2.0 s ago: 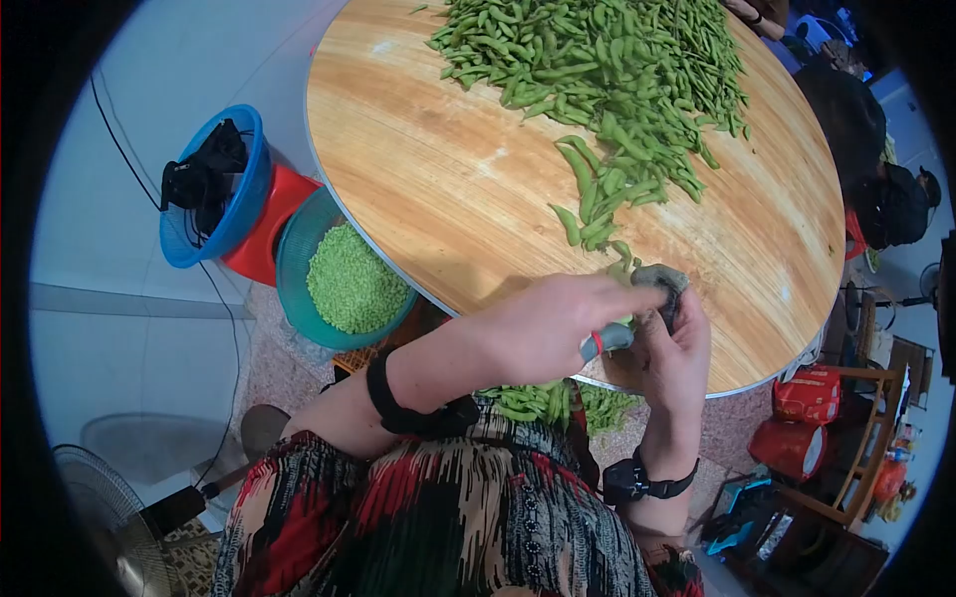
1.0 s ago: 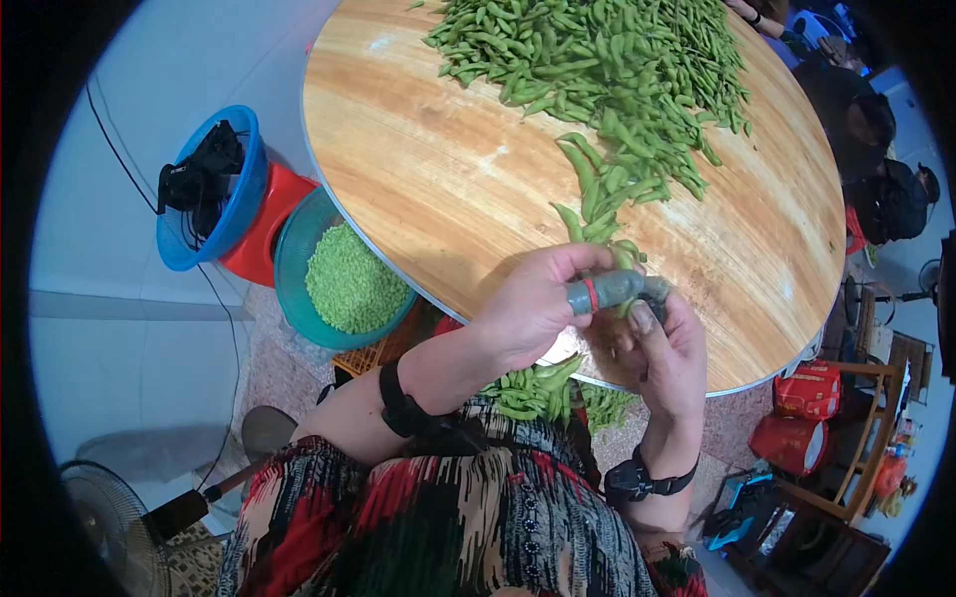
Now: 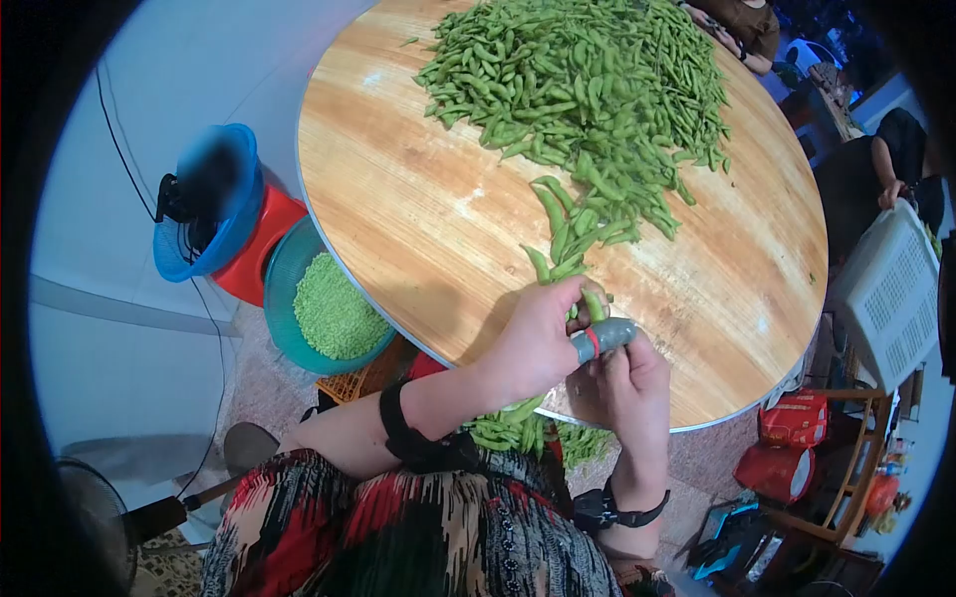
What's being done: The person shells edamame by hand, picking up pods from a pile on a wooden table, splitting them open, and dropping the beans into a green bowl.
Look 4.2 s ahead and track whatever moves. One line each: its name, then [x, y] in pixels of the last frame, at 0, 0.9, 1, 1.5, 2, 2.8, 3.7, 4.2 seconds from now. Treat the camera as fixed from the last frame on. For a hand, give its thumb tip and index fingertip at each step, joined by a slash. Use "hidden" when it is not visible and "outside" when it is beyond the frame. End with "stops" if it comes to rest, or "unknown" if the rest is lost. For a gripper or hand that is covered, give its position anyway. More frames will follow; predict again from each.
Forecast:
green edamame pod: [595, 307] [607, 330] [605, 334] [610, 347] hidden hidden hidden hidden
green edamame pod: [592, 289] [592, 289] [592, 289] [592, 289] [592, 289] [586, 355] [582, 372] [580, 362]
left hand: [609, 333]/[608, 320] [602, 347]/[636, 290] [592, 348]/[629, 290] [597, 344]/[618, 324] [559, 354]/[572, 337] [589, 337]/[602, 333] [581, 354]/[576, 350] [581, 349]/[583, 339]
right hand: [611, 347]/[596, 347] [633, 316]/[624, 316] [624, 317]/[618, 314] [642, 313]/[636, 313] [591, 346]/[594, 330] [599, 350]/[592, 359] [596, 361]/[579, 375] [602, 371]/[584, 388]

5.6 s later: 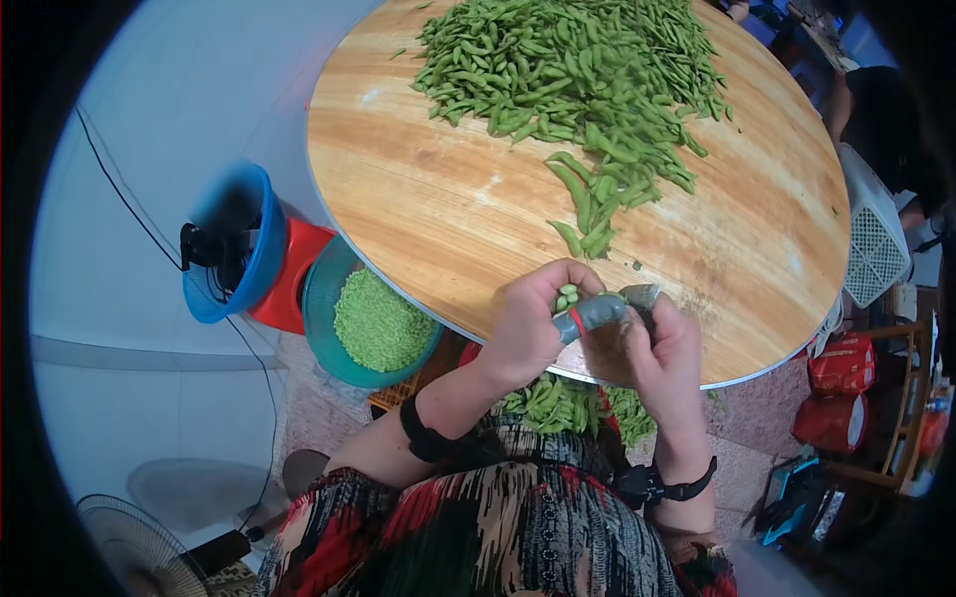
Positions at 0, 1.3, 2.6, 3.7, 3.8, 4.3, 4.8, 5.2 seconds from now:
green edamame pod: hidden [614, 277] [657, 312] hidden hidden hidden hidden hidden
green edamame pod: hidden [642, 255] [642, 255] [657, 256] [664, 258] [644, 297] stops
left hand: [604, 307]/[598, 290] [615, 352]/[610, 337] [644, 304]/[648, 295] [630, 327]/[625, 318] [626, 293]/[626, 276] [638, 277]/[639, 279] [663, 329]/[660, 319] [642, 319]/[650, 273]
right hand: [623, 316]/[617, 311] [630, 327]/[626, 307] [674, 308]/[655, 326] [674, 275]/[682, 265] [685, 276]/[686, 275] [679, 307]/[654, 339] [657, 326]/[641, 322] [661, 315]/[645, 316]

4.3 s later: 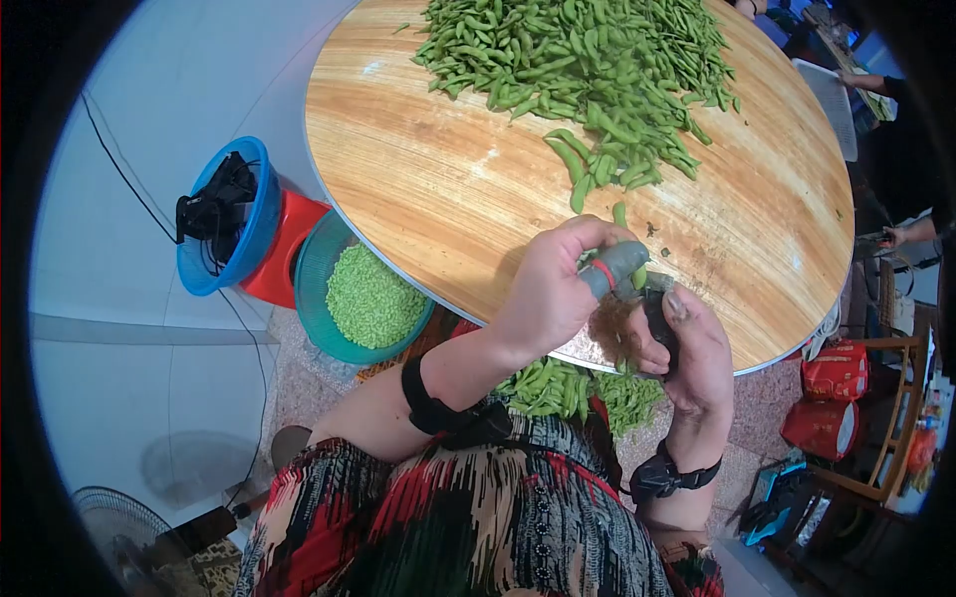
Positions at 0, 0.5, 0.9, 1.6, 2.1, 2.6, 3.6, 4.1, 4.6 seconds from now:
green edamame pod: [639, 278] [636, 280] [636, 278] [624, 315] hidden hidden hidden hidden hidden
green edamame pod: hidden hidden hidden hidden [603, 260] [623, 242] [630, 307] [617, 272] [543, 434]
left hand: [633, 256]/[635, 259] [658, 312]/[655, 302] [637, 301]/[647, 254] [614, 310]/[635, 288] [311, 231]/[314, 218] [583, 307]/[592, 277] [638, 287]/[641, 295] [618, 288]/[628, 277] [509, 246]/[529, 224]
right hand: [676, 290]/[648, 323] [652, 310]/[635, 305] [656, 299]/[640, 299] [648, 276]/[646, 255] [632, 291]/[631, 275] [645, 264]/[657, 254] [647, 304]/[631, 317] [630, 293]/[620, 302] [601, 382]/[593, 376]

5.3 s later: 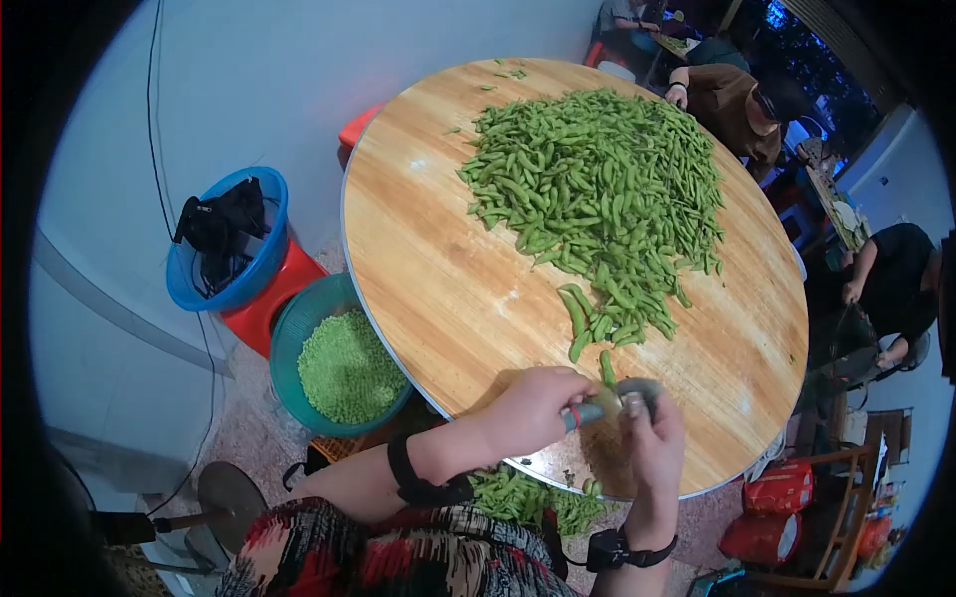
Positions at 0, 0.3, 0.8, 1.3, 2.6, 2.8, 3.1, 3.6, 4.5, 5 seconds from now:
green edamame pod: [602, 398] [594, 387] [595, 410] [599, 432] [595, 416] [603, 419] [605, 424] [609, 418] [584, 425] hidden
left hand: [591, 413]/[588, 401] [611, 405]/[598, 405] [607, 397]/[605, 403] [615, 417]/[615, 423] [596, 432]/[621, 399] [606, 427]/[632, 401] [616, 407]/[626, 395] [623, 407]/[621, 405] [600, 422]/[610, 410] [561, 418]/[587, 405]
right hand: [629, 397]/[625, 398] [608, 415]/[597, 414] [624, 418]/[601, 435] [608, 431]/[592, 437] [622, 406]/[612, 408] [624, 414]/[615, 419] [639, 410]/[632, 415] [630, 422]/[617, 441] [621, 433]/[610, 443] [628, 389]/[634, 392]

